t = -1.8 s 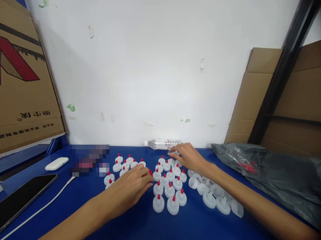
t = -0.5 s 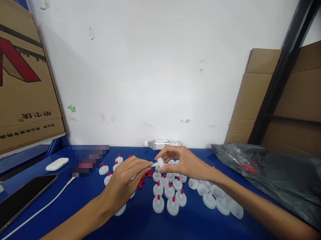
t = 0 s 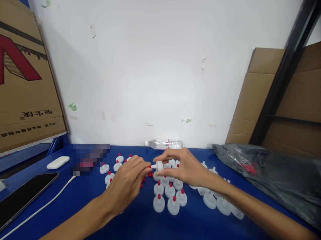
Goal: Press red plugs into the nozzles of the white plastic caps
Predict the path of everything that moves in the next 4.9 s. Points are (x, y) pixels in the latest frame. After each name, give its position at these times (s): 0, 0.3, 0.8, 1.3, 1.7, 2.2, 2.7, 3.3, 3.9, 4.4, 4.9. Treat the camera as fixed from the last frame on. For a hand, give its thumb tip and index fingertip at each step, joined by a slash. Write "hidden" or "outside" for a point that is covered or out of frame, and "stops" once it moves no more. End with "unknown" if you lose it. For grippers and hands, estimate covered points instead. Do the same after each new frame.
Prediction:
white plastic nozzle cap: (160, 167) (160, 166) (183, 150) (181, 158) stops
white plastic nozzle cap: hidden hidden hidden hidden (202, 167) (202, 167) (182, 169) (173, 186) (171, 190) (171, 194) (170, 195)
small red plug: (150, 167) (152, 166) (180, 147) (182, 152) stops
left hand: (148, 168)/(152, 172) (151, 168)/(153, 171) (146, 181)/(146, 182) (145, 177)/(146, 183) (148, 175)/(153, 178) (150, 171)/(156, 172) (153, 175)/(159, 172) (158, 185)/(169, 182) (163, 186)/(165, 190) (160, 192)/(160, 207) (161, 193)/(159, 210)
right hand: (157, 176)/(155, 164) (158, 172)/(152, 166) (181, 149)/(181, 148) (180, 154)/(182, 153) (192, 158)/(191, 157) (197, 163)/(196, 166) (183, 174)/(176, 164) (174, 196)/(172, 185) (173, 196)/(173, 197) (175, 197)/(173, 204) (175, 198)/(172, 206)

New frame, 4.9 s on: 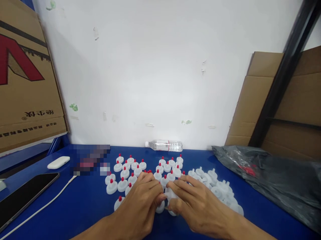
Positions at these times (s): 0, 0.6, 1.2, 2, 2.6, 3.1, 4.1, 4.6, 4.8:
white plastic nozzle cap: (171, 195) (175, 177) (190, 162) (187, 163) stops
white plastic nozzle cap: hidden hidden hidden (193, 173) (187, 159) (178, 170) (175, 190) (176, 194) (175, 196)
small red plug: hidden (169, 175) (191, 157) (188, 159) stops
left hand: (161, 193)/(159, 210) (156, 177)/(159, 186) (146, 178)/(151, 179) (150, 182)/(151, 184) (152, 176)/(156, 177) (159, 182)/(161, 185) (164, 188)/(163, 189) (166, 189)/(165, 193) (164, 190)/(161, 201)
right hand: (175, 199)/(172, 207) (179, 178)/(169, 170) (190, 158)/(190, 158) (190, 169)/(192, 171) (188, 162)/(185, 162) (185, 175)/(172, 173) (175, 197)/(167, 179) (174, 204)/(167, 181) (174, 207)/(165, 184)

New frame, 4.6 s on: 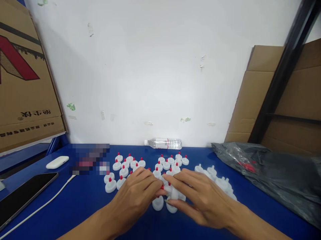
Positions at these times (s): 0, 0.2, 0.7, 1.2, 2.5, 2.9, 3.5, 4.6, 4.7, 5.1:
white plastic nozzle cap: (174, 192) (173, 194) (177, 175) (188, 160) (187, 167) stops
white plastic nozzle cap: hidden hidden hidden hidden (199, 169) (197, 159) (190, 155) (177, 186) (177, 186) (172, 188)
small red plug: (162, 188) (162, 190) (169, 174) (188, 157) (188, 162) stops
small red plug: hidden hidden hidden hidden (134, 205) hidden hidden (168, 192) (168, 191) (163, 185)
left hand: (163, 187)/(162, 190) (162, 188)/(159, 199) (155, 175)/(159, 175) (143, 176)/(151, 175) (146, 178)/(146, 185) (131, 202)/(137, 195) (131, 197)/(136, 202) (167, 195)/(173, 190) (167, 194)/(171, 189) (163, 184)/(163, 189)
right hand: (171, 202)/(164, 179) (171, 205)/(162, 182) (177, 178)/(171, 171) (188, 158)/(188, 158) (197, 168)/(197, 167) (196, 158)/(196, 157) (187, 156)/(187, 151) (176, 187)/(173, 183) (175, 187)/(170, 181) (172, 197)/(166, 177)

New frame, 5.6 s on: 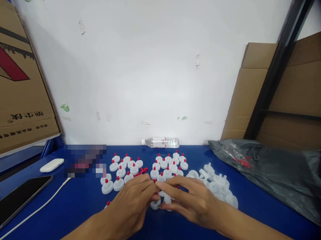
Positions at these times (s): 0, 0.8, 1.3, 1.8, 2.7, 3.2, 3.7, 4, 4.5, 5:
white plastic nozzle cap: (167, 196) (191, 155) (191, 164) stops
white plastic nozzle cap: hidden hidden hidden (200, 173) (193, 157) (172, 176) (167, 183) (166, 186) (168, 184) (187, 151)
small red plug: (157, 193) (185, 154) (193, 158) (190, 159) stops
small red plug: hidden hidden hidden hidden hidden hidden (157, 181) (157, 183) (170, 164) (179, 151)
left hand: (149, 192)/(156, 203) (146, 180)/(145, 187) (147, 184)/(151, 187) (146, 183)/(151, 185) (145, 182)/(147, 187) (155, 180)/(160, 178) (157, 183)/(160, 181) (157, 185)/(157, 190) (155, 182)/(158, 190) (130, 172)/(139, 170)
right hand: (168, 208)/(160, 187) (188, 153)/(188, 153) (191, 158)/(191, 159) (198, 170)/(193, 165) (191, 162)/(193, 157) (172, 186)/(175, 174) (167, 195)/(170, 183) (165, 198)/(171, 190) (169, 189)/(165, 182) (187, 153)/(181, 149)

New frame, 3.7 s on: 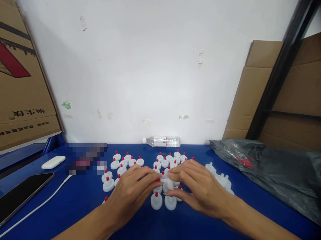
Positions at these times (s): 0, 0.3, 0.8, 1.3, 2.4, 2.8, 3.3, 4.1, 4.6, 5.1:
white plastic nozzle cap: (169, 182) (168, 185) (170, 183) (189, 150) (198, 169) hidden hidden hidden (197, 169) (197, 169)
white plastic nozzle cap: hidden hidden hidden hidden (195, 176) (195, 173) (180, 169) (171, 180) (167, 183) (167, 186)
small red plug: (159, 180) (159, 182) (172, 163) (181, 149) hidden hidden hidden (198, 164) stops
left hand: (158, 182)/(161, 179) (158, 183)/(158, 188) (157, 181)/(160, 189) (131, 170)/(140, 168) (144, 177)/(145, 184) (145, 177)/(147, 183) (149, 172)/(157, 168) (153, 183)/(165, 180) (157, 183)/(161, 181) (156, 184)/(161, 186)
right hand: (169, 193)/(172, 182) (167, 197)/(172, 189) (171, 188)/(167, 181) (189, 152)/(183, 148) (193, 161)/(195, 163) (196, 167)/(192, 170) (185, 167)/(178, 170) (181, 180)/(169, 182) (182, 187)/(164, 183) (177, 192)/(162, 185)

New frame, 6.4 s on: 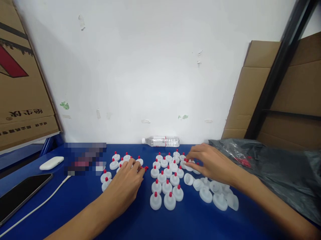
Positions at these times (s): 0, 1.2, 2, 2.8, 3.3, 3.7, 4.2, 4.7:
white plastic nozzle cap: (190, 165) hidden hidden (188, 172) stops
white plastic nozzle cap: (189, 179) (186, 179) (171, 180) (169, 190) (191, 157) (198, 173) (197, 175) (195, 176)
small red plug: (187, 160) hidden hidden (189, 167) stops
small red plug: hidden hidden (157, 181) (160, 190) (185, 157) (196, 165) (197, 167) hidden
left hand: (138, 175)/(144, 172) (142, 180)/(145, 186) (156, 181)/(162, 179) (156, 189)/(160, 199) (144, 176)/(146, 169) (143, 177)/(144, 173) (143, 176)/(146, 179) (147, 176)/(150, 180)
right hand: (186, 162)/(187, 163) (189, 186)/(184, 180) (172, 189)/(170, 176) (168, 201)/(164, 190) (187, 159)/(186, 158) (195, 167)/(198, 169) (196, 171)/(197, 174) (196, 179)/(196, 177)

